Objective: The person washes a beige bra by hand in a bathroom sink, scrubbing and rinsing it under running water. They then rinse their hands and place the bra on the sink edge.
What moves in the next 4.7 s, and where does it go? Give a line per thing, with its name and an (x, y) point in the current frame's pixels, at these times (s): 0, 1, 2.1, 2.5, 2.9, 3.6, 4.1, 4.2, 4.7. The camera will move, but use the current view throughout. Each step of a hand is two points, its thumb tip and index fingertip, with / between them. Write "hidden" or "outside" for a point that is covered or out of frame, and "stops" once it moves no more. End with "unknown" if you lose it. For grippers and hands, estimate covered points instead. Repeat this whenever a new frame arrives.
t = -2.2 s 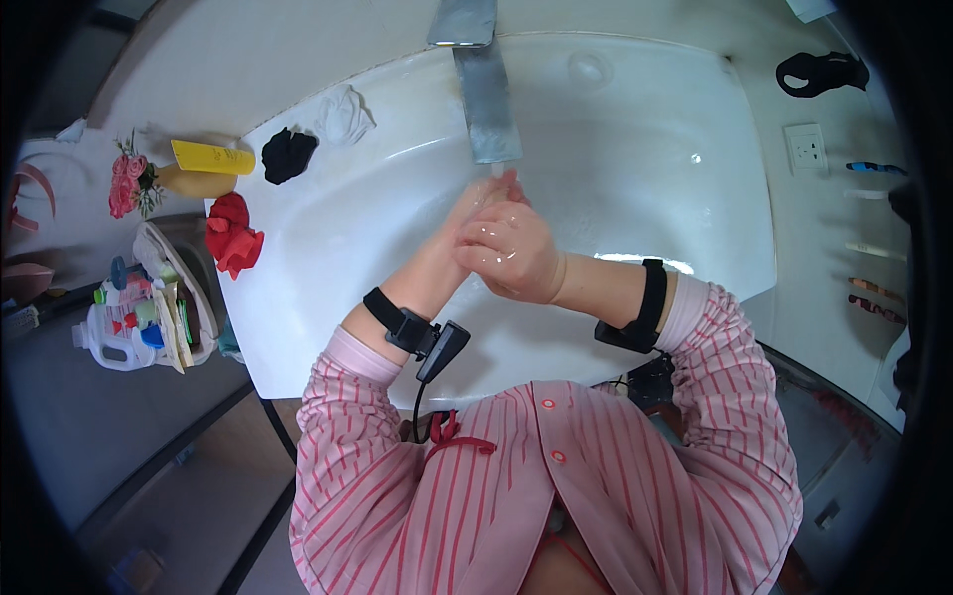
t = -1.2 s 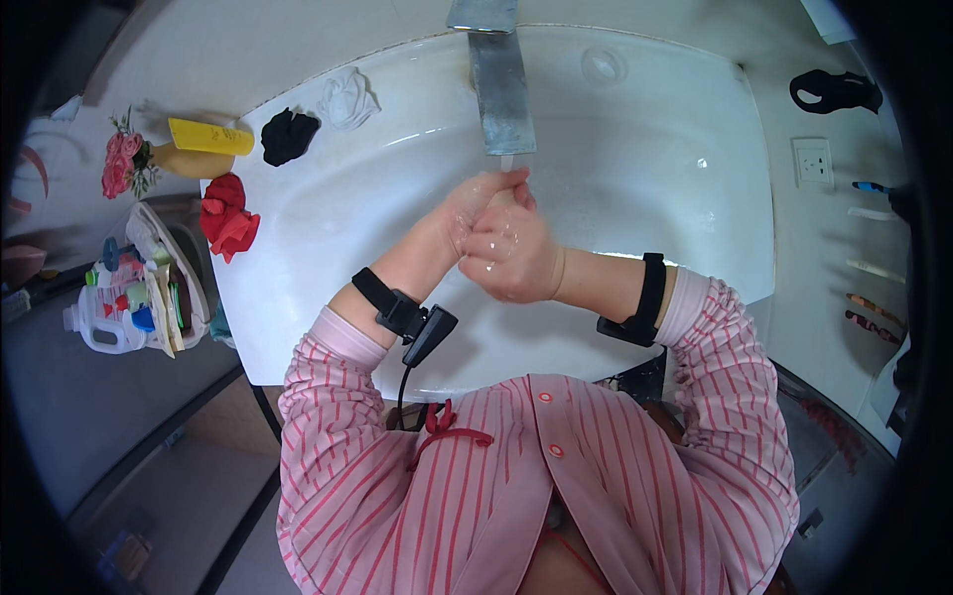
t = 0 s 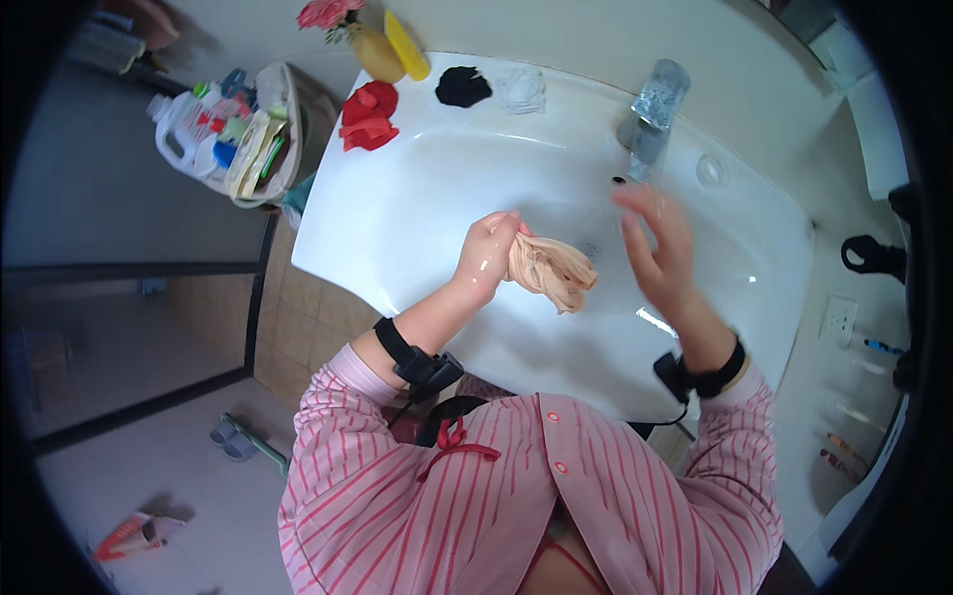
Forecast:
beige bra: (551, 271) hidden (352, 195) stops
small clear plastic cup: (713, 170) (713, 170) (710, 188) (637, 212) (582, 253) (603, 227) (605, 212) (607, 212) (605, 223)
left hand: (516, 216)/(527, 235) (549, 286)/(546, 295) (384, 274)/(377, 247) (555, 272)/(555, 255) (576, 225)/(591, 236) (591, 202)/(612, 219) (605, 202)/(599, 192) (613, 213)/(604, 193) (596, 199)/(605, 212)
right hand: (606, 236)/(617, 189) (476, 333)/(477, 326) (700, 200)/(732, 178) (626, 226)/(640, 196) (627, 249)/(627, 240) (620, 238)/(615, 232) (620, 211)/(615, 225) (620, 209)/(614, 221) (613, 227)/(606, 234)

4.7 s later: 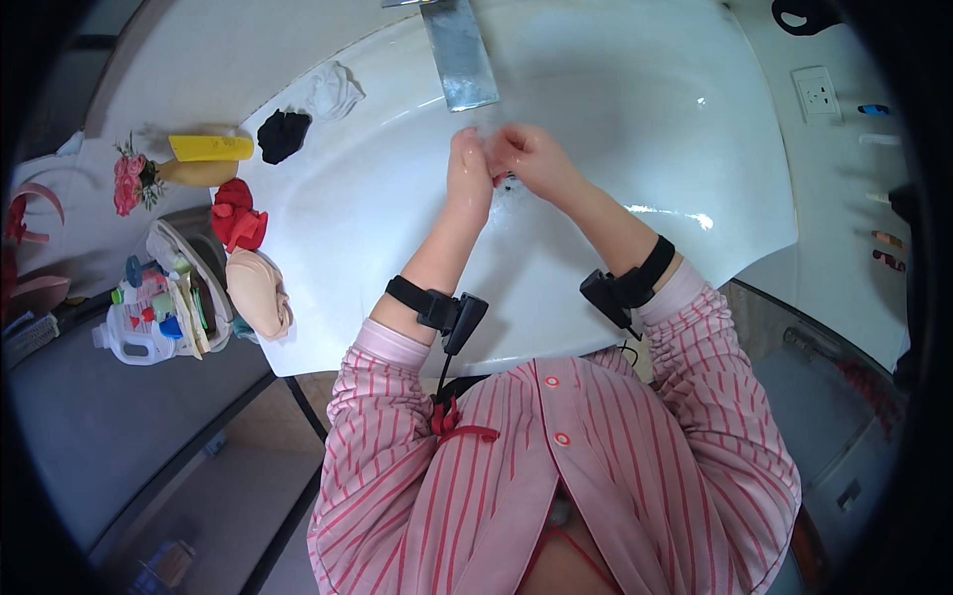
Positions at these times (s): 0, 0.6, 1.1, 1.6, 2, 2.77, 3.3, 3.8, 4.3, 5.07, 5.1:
small clear plastic cup: (488, 149) (485, 161) (478, 147) (484, 151) (480, 153) (479, 149) (469, 144) (465, 145) (465, 138) (448, 140) (449, 141)
left hand: (464, 132)/(485, 135) (464, 132)/(490, 141) (479, 145)/(467, 125) (502, 156)/(474, 132) (468, 131)/(505, 157) (458, 125)/(482, 132) (448, 133)/(463, 122) (475, 145)/(465, 126) (478, 147)/(455, 122) (465, 147)/(440, 123) (461, 147)/(439, 125)
right hand: (495, 150)/(493, 161) (488, 158)/(490, 171) (481, 126)/(482, 145) (488, 132)/(485, 149) (483, 156)/(485, 165) (481, 149)/(486, 160) (481, 125)/(476, 140) (476, 123)/(478, 145) (485, 115)/(490, 129) (514, 143)/(517, 141) (521, 147)/(524, 146)

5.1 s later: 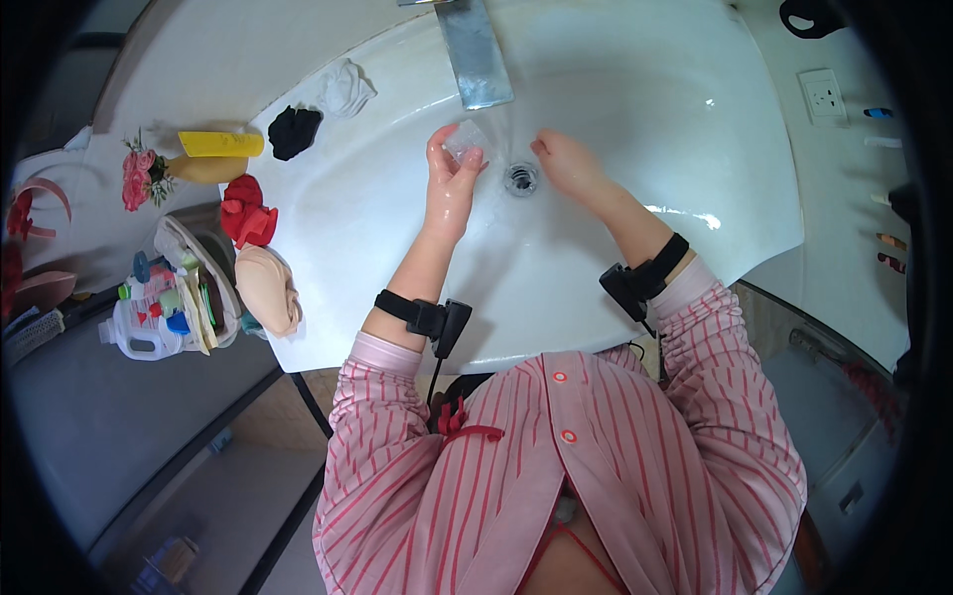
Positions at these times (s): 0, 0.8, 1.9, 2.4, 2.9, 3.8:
small clear plastic cup: (468, 144) (492, 149) (499, 162) (502, 169) (573, 107) (588, 23)
left hand: (479, 150)/(456, 127) (510, 158)/(491, 128) (476, 136)/(507, 135) (478, 135)/(510, 141) (491, 150)/(505, 145) (477, 124)/(490, 125)
right hand: (537, 150)/(540, 148) (499, 126)/(501, 145) (504, 159)/(494, 142) (499, 181)/(494, 147) (575, 124)/(573, 68) (507, 100)/(495, 119)

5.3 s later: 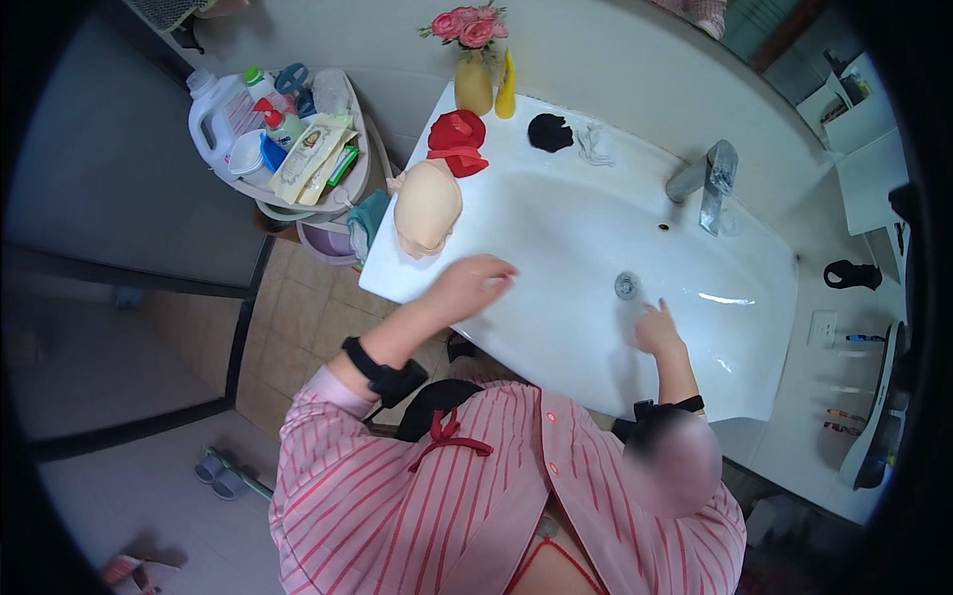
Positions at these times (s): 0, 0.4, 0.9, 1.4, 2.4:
beige bra: (426, 207) (435, 208) (378, 234) (285, 291) (275, 250)
red garment: (457, 143) (456, 140) (413, 179) (310, 236) (312, 199)
black sock: (549, 132) (549, 132) (549, 132) (541, 129) (534, 169)
left hand: (505, 285)/(512, 273) (436, 196)/(412, 185) (366, 260)/(371, 207) (250, 298)/(290, 252) (284, 211)/(269, 184)
right hand: (620, 311)/(619, 299) (468, 167)/(472, 144) (407, 170)/(409, 175) (536, 140)/(559, 117) (553, 171)/(551, 148)

